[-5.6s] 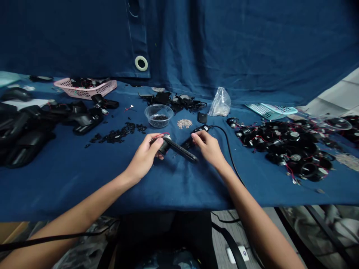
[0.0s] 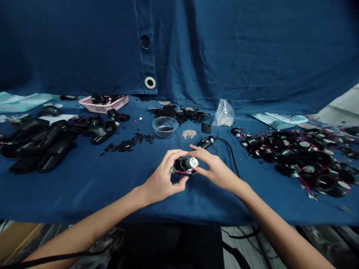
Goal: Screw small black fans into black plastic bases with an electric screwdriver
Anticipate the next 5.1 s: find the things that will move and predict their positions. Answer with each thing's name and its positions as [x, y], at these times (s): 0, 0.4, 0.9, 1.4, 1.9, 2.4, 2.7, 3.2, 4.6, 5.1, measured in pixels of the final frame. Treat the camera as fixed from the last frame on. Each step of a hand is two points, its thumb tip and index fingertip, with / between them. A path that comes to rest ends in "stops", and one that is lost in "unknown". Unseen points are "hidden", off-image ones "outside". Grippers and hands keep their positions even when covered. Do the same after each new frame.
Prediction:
small black fan with wires: [186, 164] [182, 174] [179, 175] [179, 172] [179, 173] [179, 172] [178, 173] stops
oblong black plastic base: hidden hidden hidden hidden hidden [160, 105] [161, 116] [155, 175] [164, 175] [163, 176]
left hand: [185, 177]/[190, 155] [177, 183]/[186, 165] [184, 184]/[182, 173] [177, 175]/[182, 163] [161, 122]/[156, 122] [161, 107]/[160, 107] [154, 122]/[160, 116] [154, 187]/[157, 176] [163, 181]/[171, 175] [163, 180]/[170, 175]
right hand: [191, 170]/[185, 157] [198, 172]/[199, 173] [179, 170]/[180, 170] [190, 175]/[185, 164] [182, 174]/[179, 166] [182, 174]/[179, 166] [180, 175]/[179, 168] [179, 177]/[178, 171] [180, 176]/[176, 170] [174, 186]/[173, 166]

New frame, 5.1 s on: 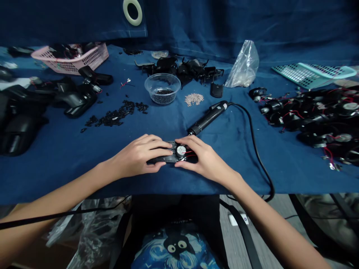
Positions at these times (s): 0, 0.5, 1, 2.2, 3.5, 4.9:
black electric screwdriver: [208, 120] [208, 120] [208, 120] [212, 115] hidden [226, 87]
small black fan with wires: [182, 152] [181, 152] [180, 153] [153, 150] stops
oblong black plastic base: [163, 153] [162, 154] [162, 154] [172, 145] [173, 149] [173, 149]
left hand: [162, 159]/[171, 153] [163, 161]/[172, 154] [162, 161]/[171, 155] [162, 146]/[145, 149] [162, 97]/[159, 96] [160, 105]/[161, 104]
right hand: [176, 167]/[175, 142] [178, 168]/[175, 142] [176, 167]/[174, 143] [197, 123]/[195, 108] unknown

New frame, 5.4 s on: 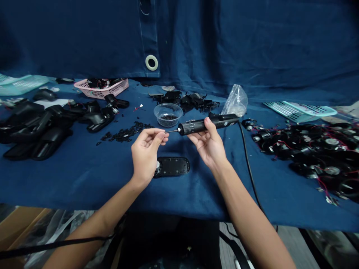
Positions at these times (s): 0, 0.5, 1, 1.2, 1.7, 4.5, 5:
black electric screwdriver: [208, 124] [205, 126] [208, 127] [240, 120] [244, 91] [207, 108] [207, 108]
small black fan with wires: [157, 167] [157, 167] [157, 167] [155, 166] [176, 164] stops
oblong black plastic base: [172, 167] [172, 167] [172, 167] [171, 166] [192, 164] [188, 165] [188, 165]
left hand: [164, 132]/[164, 132] [162, 130]/[162, 132] [164, 135]/[162, 127] [166, 167]/[165, 149] [186, 176]/[186, 157] [185, 176]/[182, 156] [185, 176]/[184, 156]
right hand: [207, 118]/[199, 123] [204, 119]/[195, 123] [208, 119]/[201, 124] [228, 116]/[226, 119] [224, 97]/[225, 98] [182, 129]/[184, 129] [180, 131]/[183, 131]

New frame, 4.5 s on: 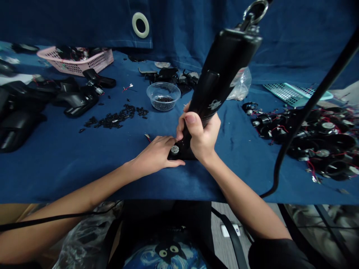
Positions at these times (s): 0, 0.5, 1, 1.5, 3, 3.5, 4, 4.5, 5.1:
black electric screwdriver: [218, 82] [218, 83] [213, 109] [212, 120] [205, 127] stops
small black fan with wires: [174, 151] [174, 151] [175, 152] [165, 147] [91, 78] hidden hidden hidden hidden
oblong black plastic base: [187, 152] [187, 152] [190, 152] [188, 155] [122, 79] hidden hidden hidden hidden
left hand: [184, 163]/[181, 143] [184, 163]/[182, 142] [184, 165]/[184, 144] [170, 158]/[172, 126] [109, 79]/[105, 74] [73, 33]/[43, 25] [84, 37]/[73, 34] [86, 37]/[83, 38] [136, 139]/[141, 136]

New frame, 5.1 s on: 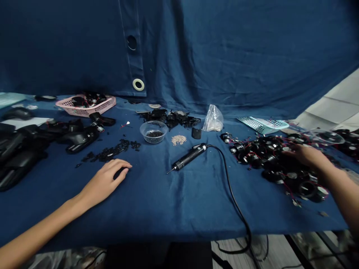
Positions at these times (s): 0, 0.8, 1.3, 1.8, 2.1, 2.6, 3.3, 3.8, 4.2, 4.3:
small black fan with wires: hidden [300, 119] [232, 134] [214, 153] [215, 153] [207, 141] [116, 188] [120, 188] stops
small black fan with wires: hidden hidden hidden hidden [263, 154] [269, 135] [190, 180] [196, 185] [187, 190] [186, 190]
left hand: [127, 171]/[132, 168] [146, 172]/[150, 170] [188, 168]/[192, 162] [226, 162]/[221, 152] [226, 159]/[218, 155] [218, 147]/[214, 141] [122, 194]/[113, 169] [170, 192]/[169, 189] [167, 188]/[166, 190] [167, 187]/[167, 190]
right hand: [280, 147]/[291, 149] [303, 117]/[299, 119] [236, 129]/[233, 132] [219, 151]/[219, 150] [258, 148]/[262, 150] [268, 132]/[272, 136] [193, 173]/[193, 176] [200, 181]/[197, 180] [189, 189]/[188, 174] [183, 192]/[183, 174]

